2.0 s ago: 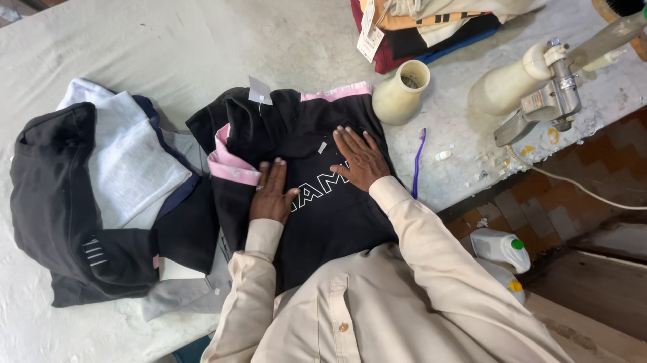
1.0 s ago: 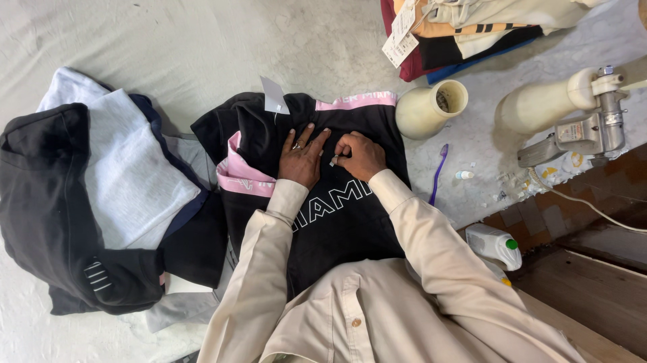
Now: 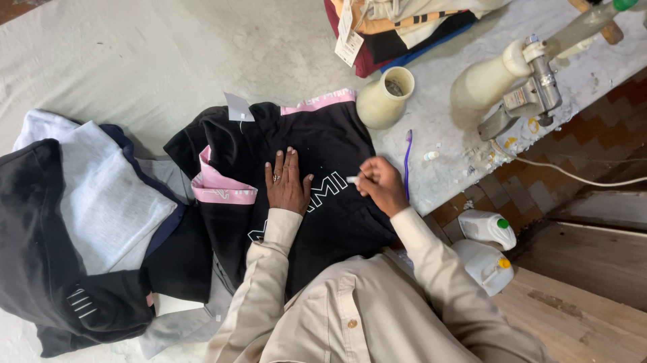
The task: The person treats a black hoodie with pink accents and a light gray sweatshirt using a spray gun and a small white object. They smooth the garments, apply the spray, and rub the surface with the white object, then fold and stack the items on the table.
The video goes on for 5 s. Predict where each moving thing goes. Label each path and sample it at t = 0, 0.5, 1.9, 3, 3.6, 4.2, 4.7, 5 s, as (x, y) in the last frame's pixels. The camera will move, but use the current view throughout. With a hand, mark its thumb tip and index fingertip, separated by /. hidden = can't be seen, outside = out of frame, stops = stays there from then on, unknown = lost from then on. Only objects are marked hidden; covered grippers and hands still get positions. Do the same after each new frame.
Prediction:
metal spray gun with cream bottle: (511, 89) (511, 89) (511, 89) (511, 89) (511, 89) (511, 89) (514, 82) (513, 181)
small white sticker: (352, 179) (337, 154) (315, 140) (315, 181) (443, 191) (469, 169) hidden hidden
left hand: (310, 173)/(292, 148) (312, 178)/(289, 152) (294, 180)/(277, 159) (286, 180)/(276, 158) (283, 181)/(274, 157) (288, 155)/(280, 148) (292, 135)/(268, 130) (286, 131)/(277, 137)
right hand: (358, 179)/(362, 170) (336, 152)/(342, 140) (313, 133)/(321, 121) (315, 178)/(322, 167) (442, 185)/(454, 181) (472, 166)/(494, 163) (487, 100)/(508, 85) (494, 205)/(502, 185)

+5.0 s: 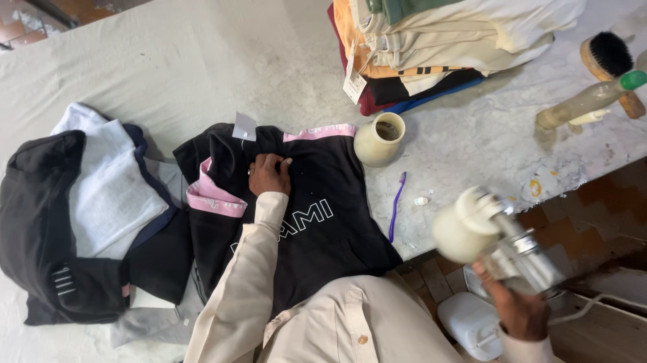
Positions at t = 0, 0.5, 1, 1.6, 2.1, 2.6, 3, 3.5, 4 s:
metal spray gun with cream bottle: (495, 244) (376, 273) (367, 272) (370, 274) (375, 285) (375, 284) (436, 282) (507, 140) (509, 136)
left hand: (290, 157)/(282, 161) (301, 157)/(287, 148) (301, 152)/(281, 162) (297, 150)/(280, 160) (294, 146)/(282, 155) (292, 146)/(281, 156) (274, 149)/(271, 152) (244, 130)/(206, 124) (231, 143)/(207, 152)
right hand: (479, 265)/(492, 246) (367, 302)/(394, 284) (361, 300)/(383, 279) (364, 302)/(386, 284) (368, 315)/(395, 298) (369, 316)/(395, 294) (429, 308)/(443, 287) (491, 141)/(512, 134) (413, 187)/(441, 156)

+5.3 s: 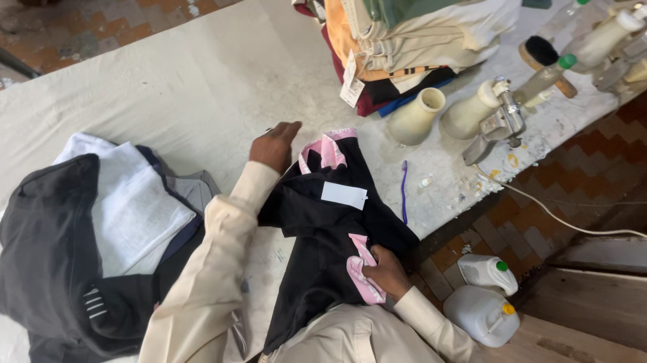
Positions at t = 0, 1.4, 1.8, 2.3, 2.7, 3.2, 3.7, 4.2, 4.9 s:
black hoodie with pink accents: (329, 232) (345, 355) (311, 178) (314, 175) (318, 202) (319, 212) (321, 206) (315, 208) (311, 217)
left hand: (287, 146)/(301, 126) outside (216, 207)/(201, 201) (301, 258)/(288, 252) (232, 297)/(217, 300) (278, 321)/(270, 325) (276, 249)/(269, 245) outside outside
right hand: (362, 267)/(369, 258) (517, 275)/(530, 234) (369, 178)/(376, 154) (402, 218)/(421, 205) (429, 219)/(431, 216) (420, 243)/(431, 236) (355, 226)/(362, 205) (290, 190)/(288, 163) (272, 193)/(276, 189)

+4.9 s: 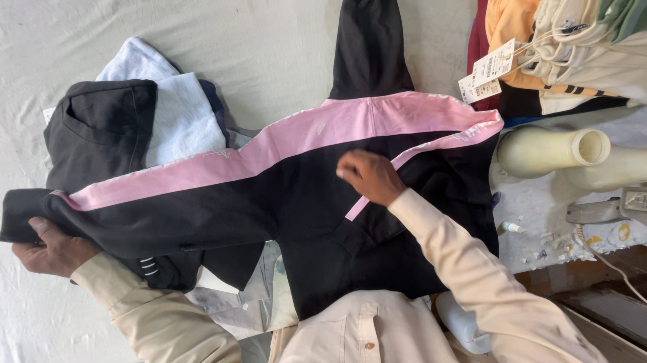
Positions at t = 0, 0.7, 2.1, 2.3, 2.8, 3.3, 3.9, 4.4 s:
small white sticker: (320, 129) (321, 128) (361, 189) (360, 156) (338, 138) hidden hidden (361, 80)
left hand: (35, 218)/(28, 215) (33, 221)/(30, 219) (30, 221)/(25, 213) (29, 219)/(24, 214) (31, 220)/(30, 212) (44, 241)/outside (372, 188)/(357, 155) (372, 186)/(357, 154)
right hand: (340, 172)/(344, 168) (319, 130)/(327, 126) (362, 186)/(363, 173) (362, 154)/(366, 143) (363, 159)/(339, 141) (346, 111)/(340, 97) (341, 99)/(339, 85) (358, 82)/(366, 64)

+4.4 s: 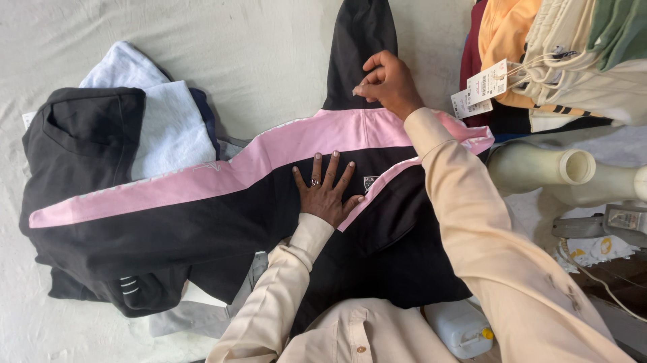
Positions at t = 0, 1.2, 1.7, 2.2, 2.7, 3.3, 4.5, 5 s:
small white sticker: (356, 92) (336, 121) (410, 191) (507, 278) (409, 255) (420, 253) (422, 253) (427, 252)
left hand: (365, 197)/(350, 163) (365, 196)/(350, 162) (355, 190)/(342, 167) (334, 234)/(321, 215) (245, 144)/(238, 137) (240, 148)/(253, 129) (241, 150)/(249, 111) (243, 154)/(254, 120)
right hand: (353, 93)/(361, 75) (339, 116)/(345, 100) (418, 194)/(426, 181) (505, 277)/(517, 273) (414, 252)/(417, 247) (426, 250)/(428, 245) (429, 249)/(429, 246) (433, 254)/(436, 248)

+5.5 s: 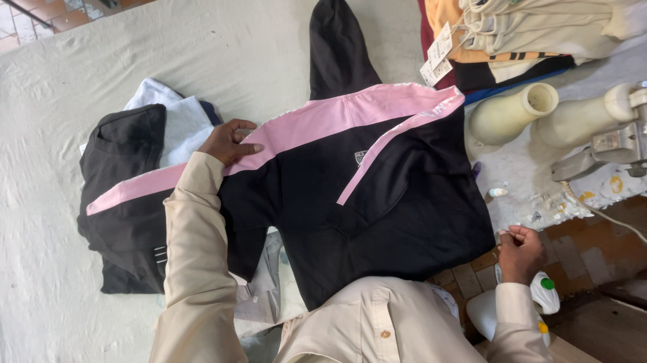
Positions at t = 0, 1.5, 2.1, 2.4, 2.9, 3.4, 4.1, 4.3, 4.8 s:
black hoodie with pink accents: (359, 187) (358, 184) (370, 186) (372, 193) (375, 192) (367, 199) (362, 160) (350, 140) (359, 141)
left hand: (259, 148)/(255, 129) (128, 209)/(105, 232) (229, 187)/(217, 194) (331, 178)/(343, 168) (346, 37)/(327, 25) (311, 236)/(315, 218) (250, 201)/(251, 186) (290, 155)/(266, 140) (306, 187)/(277, 174)
right hand: (500, 230)/(509, 227) (369, 221)/(364, 198) outside (401, 185)/(404, 141) (462, 291)/(470, 287) (464, 258)/(461, 250) (516, 157)/(488, 151) (467, 155)/(448, 146) (451, 149)/(425, 150)

